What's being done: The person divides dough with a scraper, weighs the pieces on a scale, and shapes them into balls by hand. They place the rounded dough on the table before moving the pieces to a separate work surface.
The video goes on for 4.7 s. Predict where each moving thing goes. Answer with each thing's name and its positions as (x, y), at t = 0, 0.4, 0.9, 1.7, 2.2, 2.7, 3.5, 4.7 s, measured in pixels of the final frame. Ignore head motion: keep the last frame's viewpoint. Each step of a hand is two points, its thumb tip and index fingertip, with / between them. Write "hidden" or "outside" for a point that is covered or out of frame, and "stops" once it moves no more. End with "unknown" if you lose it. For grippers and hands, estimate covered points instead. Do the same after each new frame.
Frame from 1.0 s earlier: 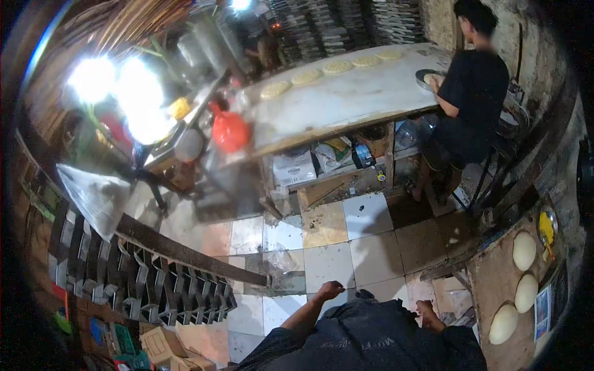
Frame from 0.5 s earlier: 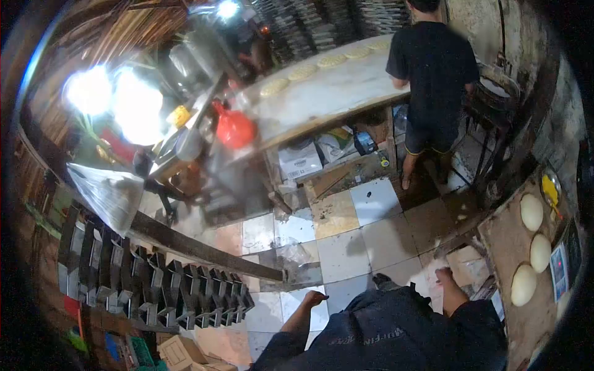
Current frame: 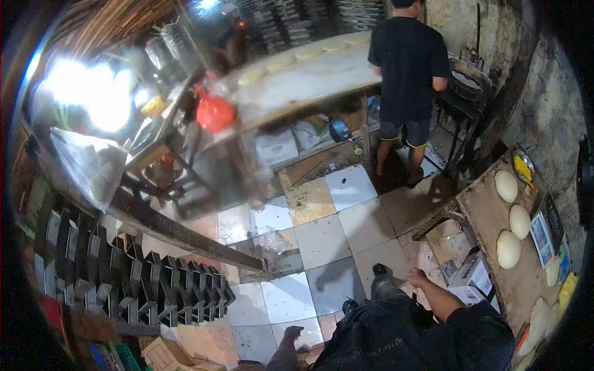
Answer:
round dough ball: (508, 249) (508, 249) (508, 249) (508, 249) (508, 249) (505, 252) (483, 197) (479, 199)
left hand: (303, 329)/(304, 325) (314, 330)/(318, 325) (424, 256)/(417, 252) (394, 281)/(391, 280) (504, 232)/(499, 223) (511, 243)/(504, 238) (485, 190)/(468, 183) (507, 235)/(513, 223)
right hand: (403, 275)/(409, 273) (425, 270)/(426, 268) (464, 292)/(462, 295) (483, 285)/(482, 281) (533, 282)/(528, 281) (519, 259)/(511, 254) (499, 198)/(501, 194) unknown

